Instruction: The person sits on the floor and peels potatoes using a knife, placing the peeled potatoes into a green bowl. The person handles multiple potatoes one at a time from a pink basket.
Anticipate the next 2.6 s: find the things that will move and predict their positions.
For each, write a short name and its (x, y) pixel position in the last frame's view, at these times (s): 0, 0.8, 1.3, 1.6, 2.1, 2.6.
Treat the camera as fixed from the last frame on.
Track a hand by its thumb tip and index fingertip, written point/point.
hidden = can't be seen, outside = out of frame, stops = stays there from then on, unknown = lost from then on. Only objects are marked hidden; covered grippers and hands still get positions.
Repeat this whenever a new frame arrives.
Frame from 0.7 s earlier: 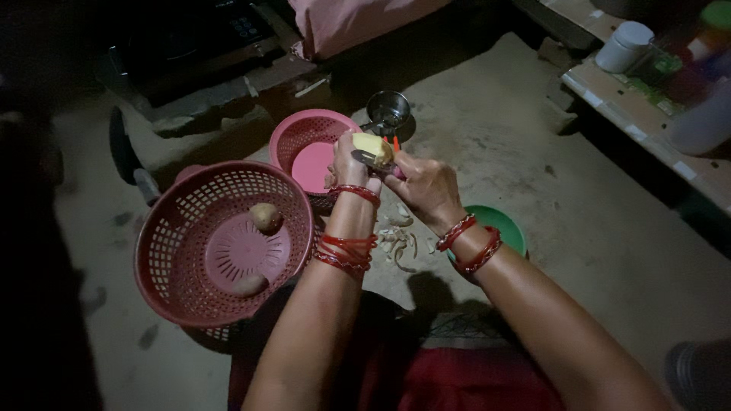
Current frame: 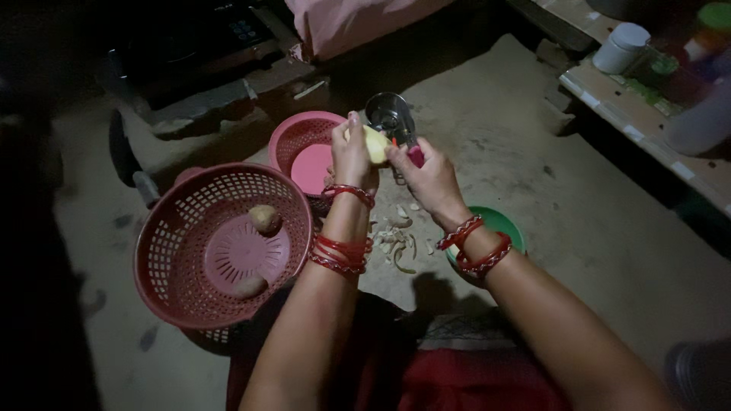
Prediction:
pink-handled peeler knife: (413, 148) (418, 143) (408, 155) (416, 143) (396, 154) (417, 148)
left hand: (350, 115)/(357, 120) (367, 121)/(375, 120) (367, 120)/(372, 120) (366, 127)/(375, 127) (361, 124)/(370, 127) (368, 117)/(375, 119)

